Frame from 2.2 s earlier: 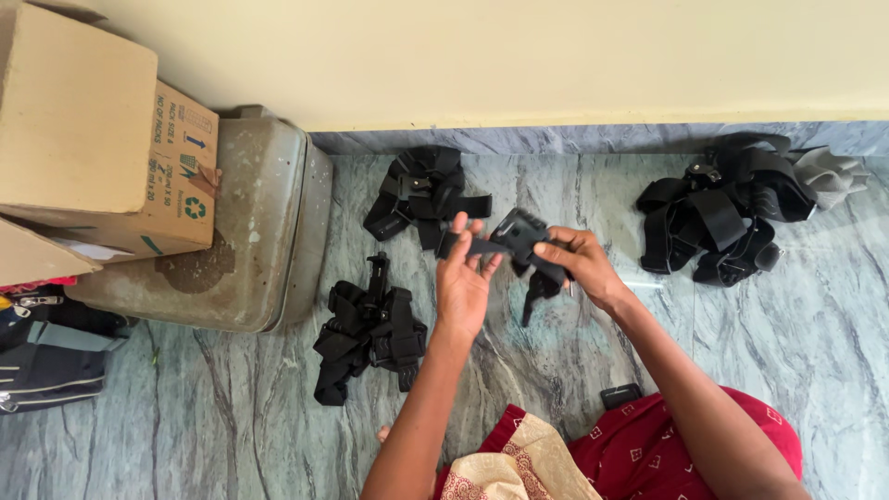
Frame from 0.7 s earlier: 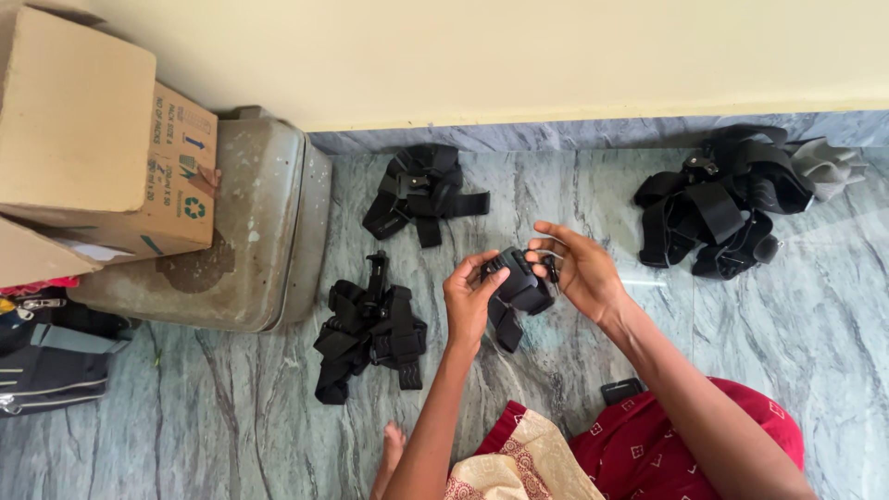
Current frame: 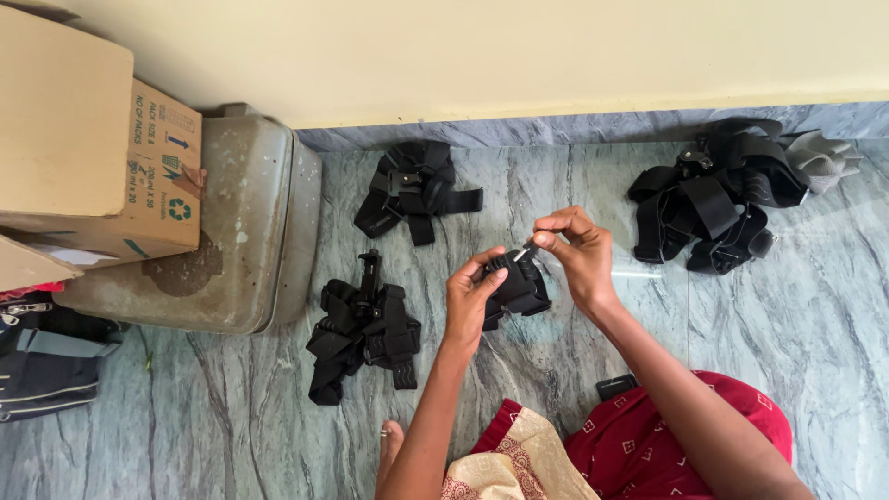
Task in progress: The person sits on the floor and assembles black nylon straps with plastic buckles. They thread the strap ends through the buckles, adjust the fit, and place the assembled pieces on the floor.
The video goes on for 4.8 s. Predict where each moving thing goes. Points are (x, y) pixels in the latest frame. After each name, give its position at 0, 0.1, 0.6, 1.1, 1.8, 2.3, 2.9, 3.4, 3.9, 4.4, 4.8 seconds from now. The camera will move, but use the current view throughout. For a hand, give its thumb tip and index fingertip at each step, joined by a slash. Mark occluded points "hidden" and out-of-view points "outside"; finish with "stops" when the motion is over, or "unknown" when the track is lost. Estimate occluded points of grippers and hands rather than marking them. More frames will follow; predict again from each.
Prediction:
black nylon head strap with camera mount: (513, 282) (516, 283) (520, 280) (514, 276) (511, 276) (514, 275) (513, 276) (515, 277) (515, 264) (494, 244) (477, 237)
black thumb screw with metal shaft: (526, 250) (520, 251) (519, 252) (532, 248) (529, 247) (532, 245) (533, 244) (533, 245) (533, 231) (502, 205) (472, 195)
left hand: (505, 273)/(503, 251) (510, 273)/(507, 252) (510, 267)/(505, 250) (510, 264)/(505, 246) (506, 266)/(502, 247) (510, 264)/(503, 242) (509, 264)/(507, 247) (511, 264)/(508, 246) (510, 249)/(507, 230) (488, 230)/(478, 211) (469, 228)/(453, 213)
right hand: (536, 237)/(538, 228) (529, 243)/(532, 231) (525, 245)/(535, 235) (534, 233)/(535, 241) (535, 251)/(531, 234) (537, 251)/(533, 232) (536, 254)/(533, 238) (532, 258)/(530, 239) (538, 247)/(545, 205) (532, 289)/(524, 273) (547, 273)/(541, 271)

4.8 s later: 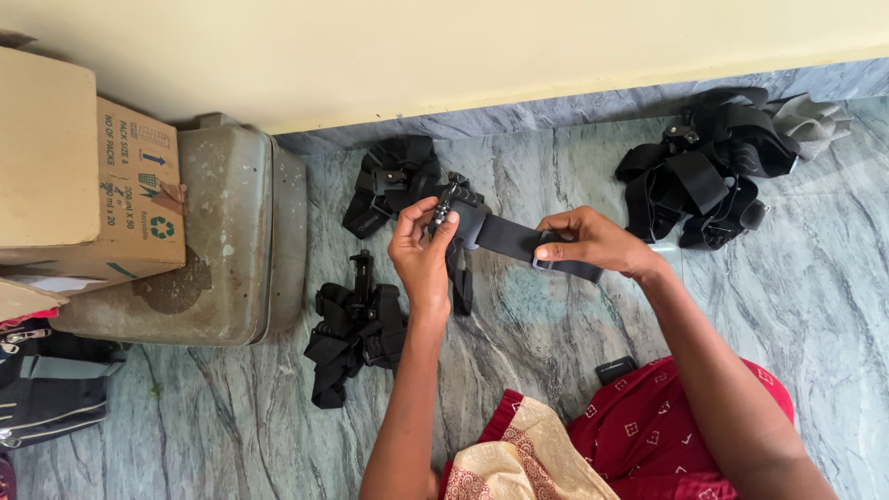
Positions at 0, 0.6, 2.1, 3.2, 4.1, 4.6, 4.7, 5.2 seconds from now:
black nylon head strap with camera mount: (465, 225) (481, 241) (476, 235) (476, 235) (476, 235) (481, 236) stops
black slotted plastic buckle plate: (617, 369) (617, 369) (536, 259) (552, 225) (545, 223) (537, 223) (534, 227) (527, 226)
black thumb screw with metal shaft: (456, 183) (465, 211) (465, 211) (465, 211) (465, 211) (460, 214) (460, 220) hidden
left hand: (455, 218)/(438, 203) (584, 332)/(587, 313) (522, 273)/(516, 263) (476, 422)/(475, 394) (487, 293)/(508, 273) (507, 280)/(501, 272) (502, 272)/(500, 267) (500, 267)/(497, 263)
right hand: (538, 257)/(534, 255) (552, 241)/(548, 219) (549, 252)/(542, 239) (558, 223)/(547, 211) (560, 222)/(550, 212) (556, 221)/(545, 200) (554, 223)/(543, 204) (544, 236)/(527, 217)

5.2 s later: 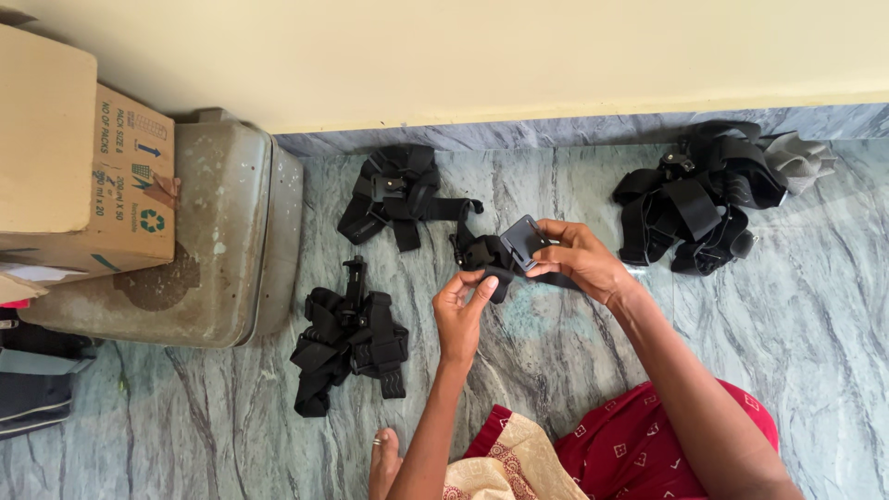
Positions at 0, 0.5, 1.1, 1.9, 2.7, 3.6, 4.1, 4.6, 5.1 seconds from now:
black slotted plastic buckle plate: (525, 242) (522, 248) (521, 256) (516, 260) (516, 265) (515, 263) (517, 247) (519, 253) (518, 260)
right hand: (538, 252)/(521, 234) (529, 250)/(519, 247) (525, 259)/(518, 253) (522, 263)/(532, 255) (516, 273)/(525, 266) (517, 269)/(526, 262) (524, 248)/(519, 243) (522, 250)/(513, 243) (521, 257)/(513, 250)

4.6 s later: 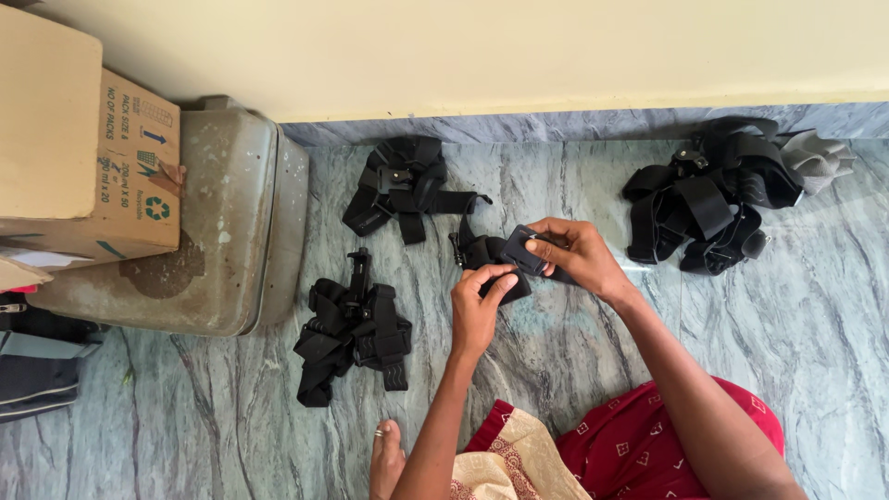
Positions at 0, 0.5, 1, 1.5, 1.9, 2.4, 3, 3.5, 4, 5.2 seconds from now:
left hand: (513, 277)/(510, 268) (512, 278)/(505, 272) (504, 268)/(497, 257) (513, 274)/(501, 255) (501, 262)/(496, 262) (515, 282)/(507, 252) (519, 279)/(511, 254) (509, 269)/(500, 244) (503, 266)/(518, 264) (505, 275)/(511, 258)

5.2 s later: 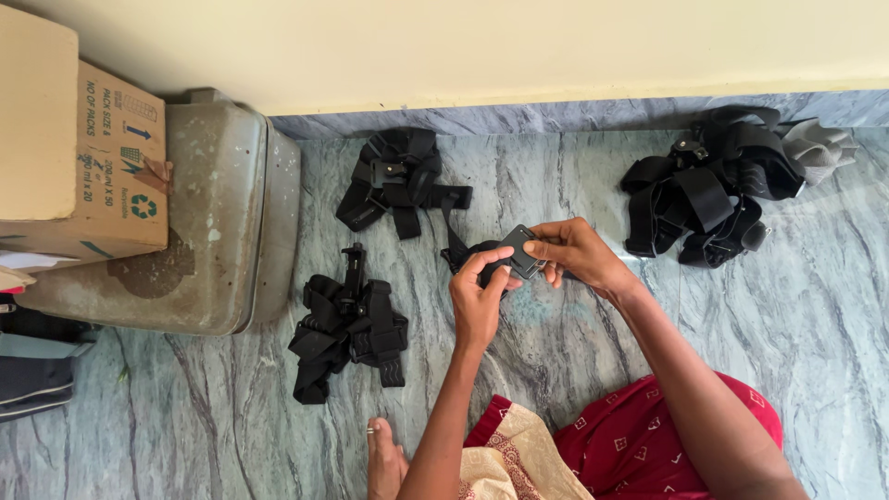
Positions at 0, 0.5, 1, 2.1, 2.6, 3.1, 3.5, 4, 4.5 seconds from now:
black nylon head strap with camera mount: (465, 254) (465, 254) (464, 255) (458, 256) (459, 257) (459, 256) (482, 272) (498, 272) (508, 273)
black slotted plastic buckle plate: (521, 250) (524, 250) (523, 248) (517, 253) (522, 253) (523, 252) (525, 250) (527, 246) (533, 236)
left hand: (505, 267)/(510, 250) (509, 262)/(515, 250) (509, 264)/(509, 249) (505, 255)/(497, 253) (513, 253)/(503, 255) (508, 252)/(504, 252) (504, 256)/(508, 248) (499, 255)/(498, 229) (507, 258)/(506, 256)
right hand: (528, 247)/(519, 245) (532, 244)/(521, 249) (532, 244)/(519, 245) (524, 254)/(515, 256) (528, 250)/(520, 257) (529, 250)/(523, 259) (533, 245)/(526, 255) (536, 242)/(522, 246) (541, 230)/(530, 228)

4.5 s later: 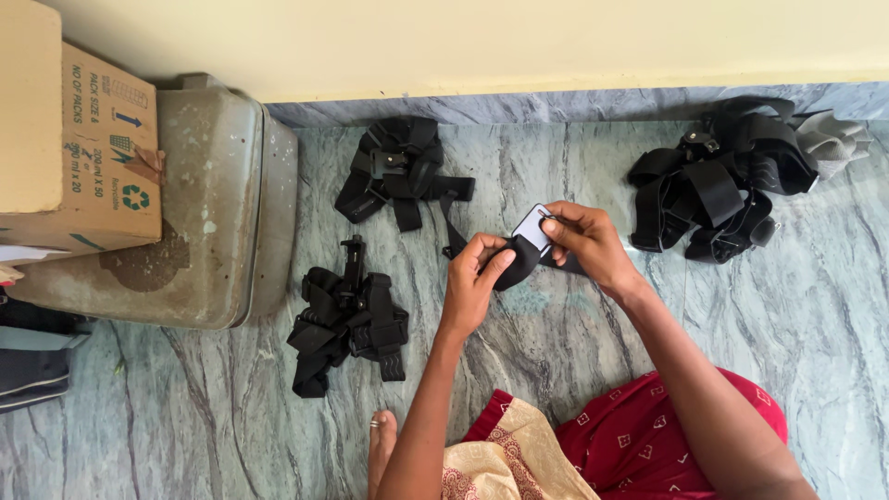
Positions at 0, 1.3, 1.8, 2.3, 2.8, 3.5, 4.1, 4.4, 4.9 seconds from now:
black nylon head strap with camera mount: (510, 267) (502, 289) (502, 288) (512, 285) (517, 285) (521, 282) (481, 270) (470, 239) (498, 250)
black slotted plastic buckle plate: (536, 229) (550, 218) (553, 216) (563, 207) (553, 215) (615, 183) hidden hidden hidden
left hand: (510, 252)/(508, 250) (490, 258)/(507, 251) (486, 258)/(503, 248) (474, 245)/(484, 228) (497, 259)/(493, 232) (530, 258)/(529, 255) (460, 200)/(483, 194) (382, 167)/(404, 146) (433, 247)/(426, 224)
right hand: (544, 223)/(533, 220) (559, 209)/(546, 209) (562, 205)/(550, 205) (573, 199)/(563, 195) (562, 209)/(554, 204) (634, 174)/(619, 184) (541, 264)/(538, 226) (572, 215)/(570, 206) (586, 262)/(583, 239)

